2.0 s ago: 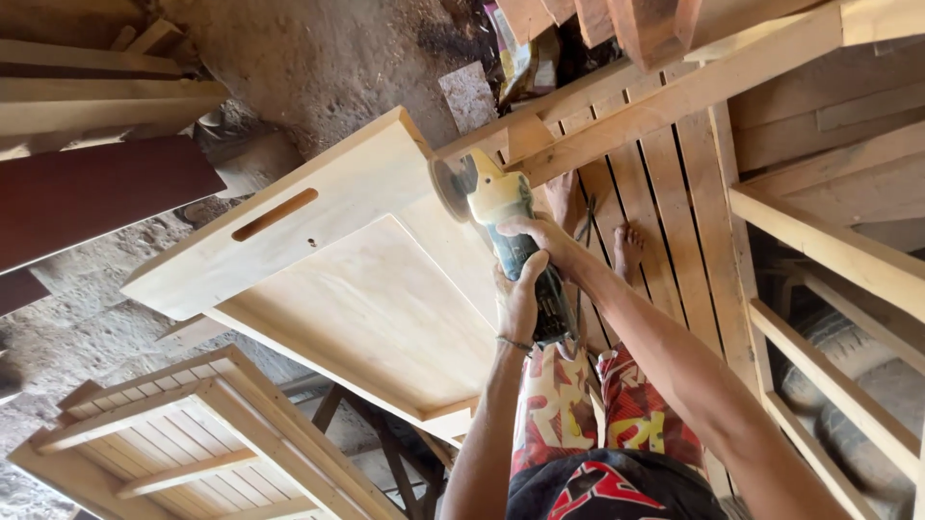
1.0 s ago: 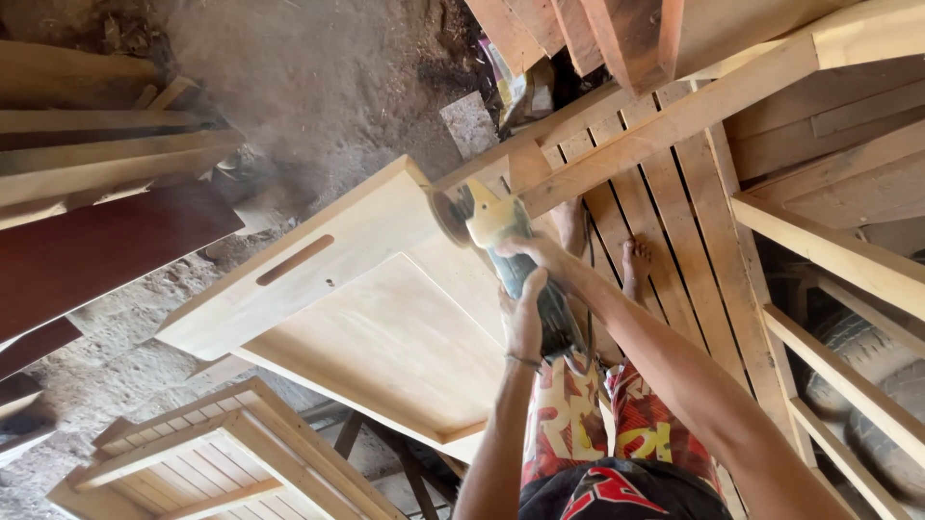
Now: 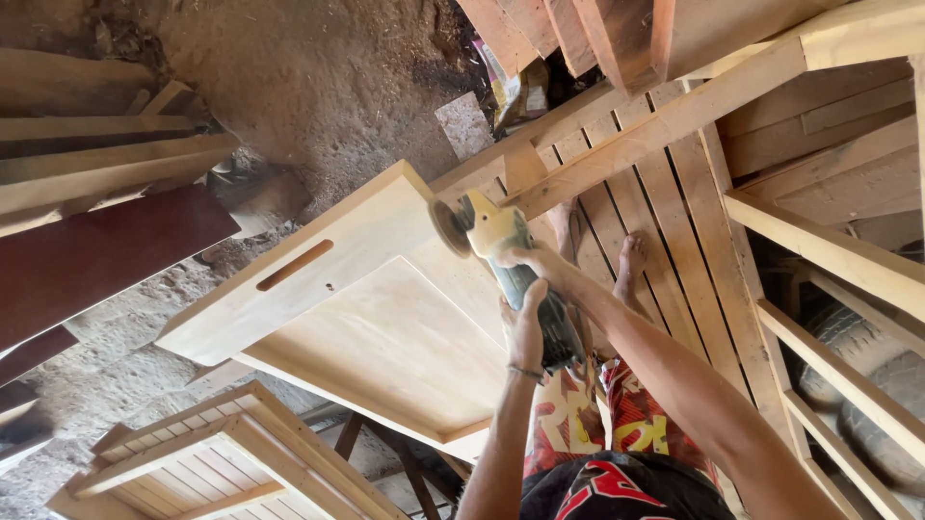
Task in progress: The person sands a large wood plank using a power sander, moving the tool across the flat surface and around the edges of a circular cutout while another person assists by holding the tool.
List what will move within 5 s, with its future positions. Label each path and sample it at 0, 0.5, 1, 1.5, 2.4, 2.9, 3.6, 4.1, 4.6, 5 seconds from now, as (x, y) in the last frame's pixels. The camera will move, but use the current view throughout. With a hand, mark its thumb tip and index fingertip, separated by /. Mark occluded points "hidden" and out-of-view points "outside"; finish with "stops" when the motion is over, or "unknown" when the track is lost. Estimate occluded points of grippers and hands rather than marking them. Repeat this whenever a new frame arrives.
angle grinder with sanding disc: (510, 261) (482, 214) (506, 255) (540, 299) (524, 279) (530, 288) (534, 291) (527, 284) (518, 270) (571, 336)
left hand: (539, 283)/(524, 284) (511, 233)/(503, 235) (535, 274)/(521, 277) (565, 316)/(557, 315) (550, 294)/(538, 298) (558, 301)/(545, 303) (559, 304)/(549, 309) (554, 300)/(539, 307) (545, 285)/(535, 284) (592, 349)/(580, 348)
right hand: (502, 259)/(496, 260) (476, 212)/(472, 221) (500, 250)/(495, 256) (536, 292)/(529, 298) (518, 271)/(515, 276) (526, 278)/(521, 288) (530, 281)/(523, 293) (524, 277)/(518, 286) (512, 261)/(504, 264) (564, 326)/(557, 332)

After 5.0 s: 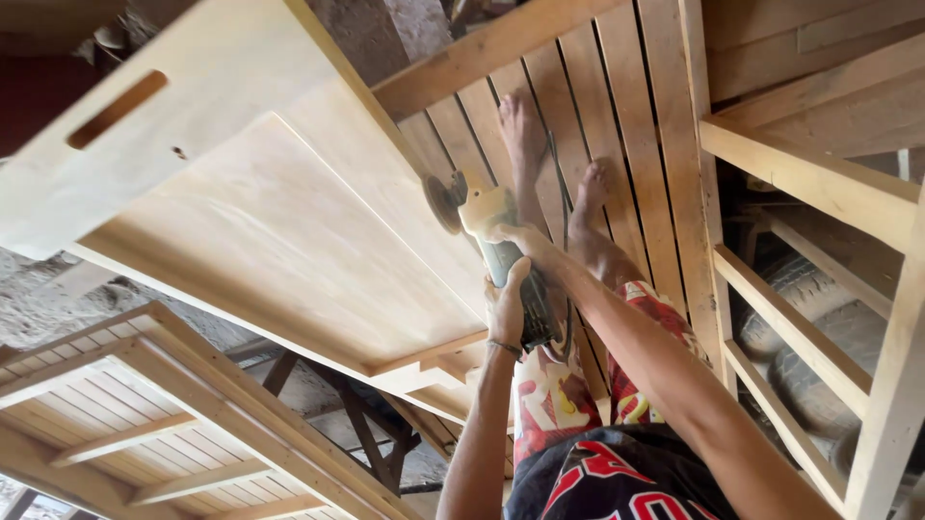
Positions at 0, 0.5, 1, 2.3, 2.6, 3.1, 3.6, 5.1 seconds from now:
angle grinder with sanding disc: (500, 248) (486, 225) (501, 242) (517, 276) (479, 213) (520, 285) (546, 315) (544, 311)
left hand: (521, 262)/(512, 264) (511, 245)/(501, 244) (522, 254)/(512, 258) (538, 293)/(534, 295) (507, 236)/(497, 234) (543, 295)/(531, 290) (568, 333)/(558, 329) (566, 328)/(557, 328)
right hand: (492, 234)/(486, 244) (481, 215)/(475, 223) (497, 222)/(490, 228) (513, 261)/(508, 265) (477, 207)/(472, 209) (515, 272)/(507, 279) (541, 306)/(534, 319) (540, 293)/(541, 279)

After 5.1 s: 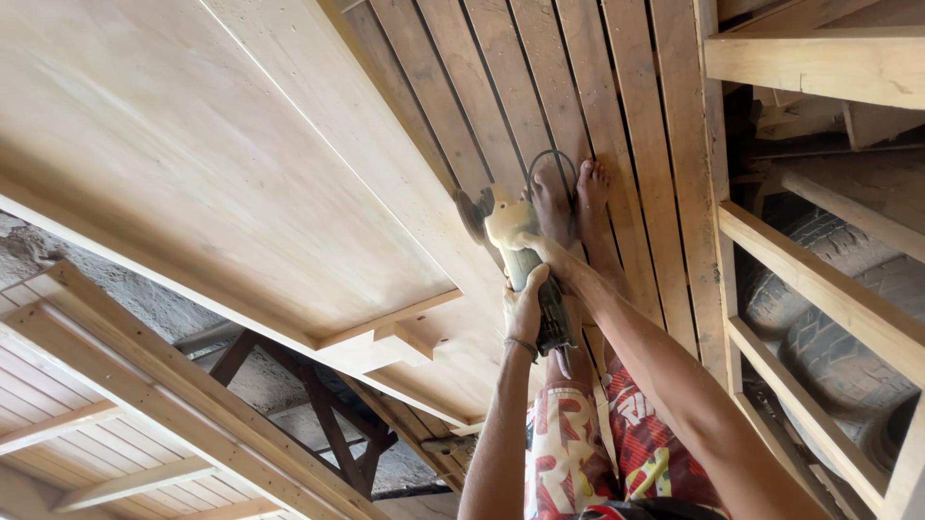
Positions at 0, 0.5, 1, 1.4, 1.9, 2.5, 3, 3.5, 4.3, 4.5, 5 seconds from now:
angle grinder with sanding disc: (517, 253) (528, 276) (445, 121) (508, 188) (727, 247) (622, 311) (550, 271) (556, 307) (539, 276) (527, 255) (563, 323)
grinder power cord: (556, 156) (556, 156) (556, 156) (495, 372) (564, 456) (616, 487) (574, 428) stops
left hand: (544, 266)/(534, 273) (550, 289)/(549, 293) (478, 137)/(478, 142) (518, 275)/(518, 242) (555, 447)/(547, 442) (589, 502)/(594, 481) (573, 303)/(576, 300) (578, 335)/(581, 333) (562, 305)/(567, 307) (552, 287)/(556, 286) (582, 348)/(582, 344)
right hand: (512, 230)/(516, 220) (510, 231)/(511, 228) (423, 141)/(425, 144) (479, 171)/(470, 174) (754, 222)/(687, 211) (621, 301)/(600, 294) (542, 262)/(532, 271) (549, 294)/(537, 299) (534, 263)/(522, 271) (521, 242)/(510, 247) (556, 308)/(545, 315)

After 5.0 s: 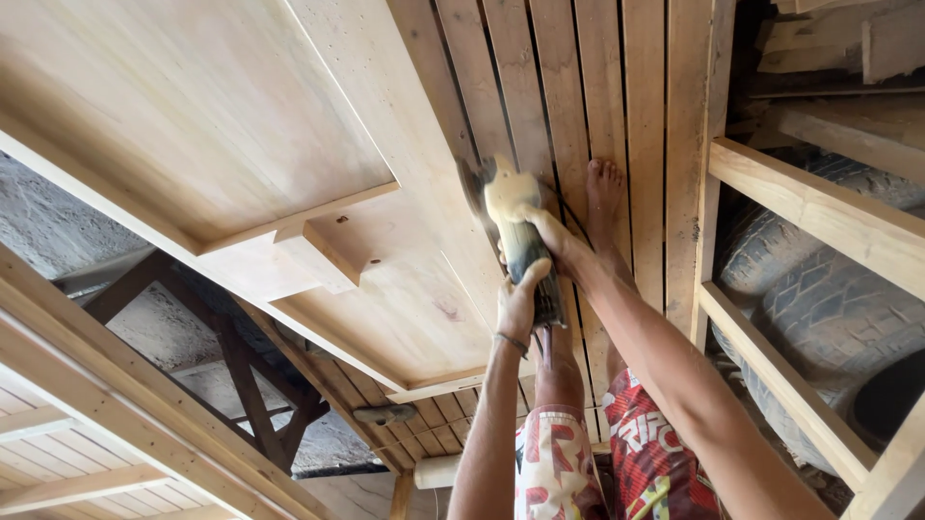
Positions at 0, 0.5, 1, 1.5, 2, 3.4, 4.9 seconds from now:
angle grinder with sanding disc: (520, 235) (495, 151) (503, 175) (613, 287) (677, 336) (540, 276) (544, 304)
grinder power cord: (546, 344) (546, 344) (546, 344) (570, 439) (627, 505) (487, 418) (487, 418)
left hand: (542, 264)/(541, 267) (524, 191)/(523, 191) (533, 213)/(528, 215) (584, 440)/(573, 409) outside (567, 303)/(545, 286) (568, 325)/(549, 314)
right hand: (513, 213)/(499, 228) (484, 159)/(468, 174) (488, 164)/(474, 180) (615, 276)/(584, 277) (684, 322)/(648, 313) (536, 264)/(521, 265) (539, 289)/(530, 287)

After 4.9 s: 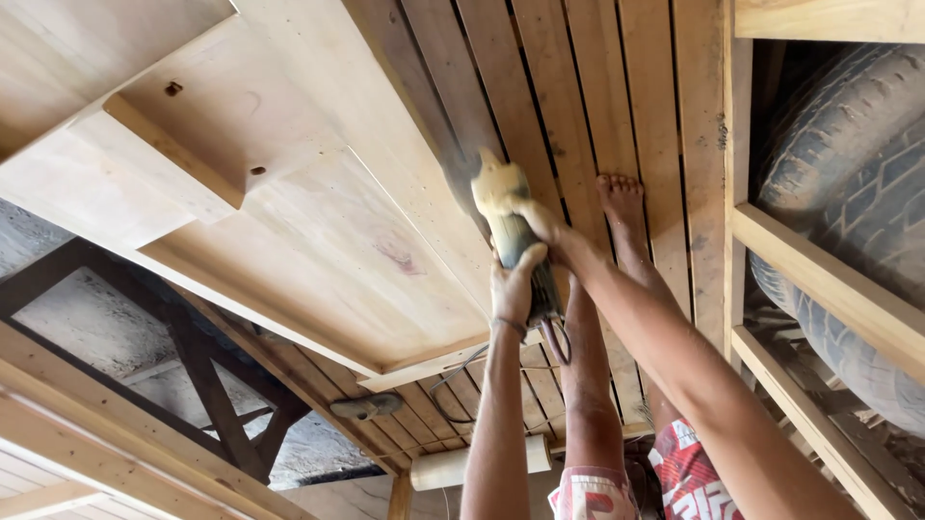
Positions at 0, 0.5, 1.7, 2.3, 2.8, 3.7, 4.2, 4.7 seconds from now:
angle grinder with sanding disc: (510, 228) (506, 231) (559, 335) (523, 255) (562, 331) (578, 369) (573, 361) (573, 364)
left hand: (540, 249)/(519, 243) (535, 250)/(524, 247) (581, 348)/(575, 349) (556, 283)/(549, 281) (582, 344)/(565, 345) (593, 375)/(587, 375) stops
right hand: (500, 207)/(493, 213) (498, 217)/(496, 205) (550, 322)/(544, 332) (560, 250)/(554, 248) (624, 263)/(620, 257) (671, 263)/(681, 256) (658, 290)/(656, 256) (658, 269)/(656, 252)

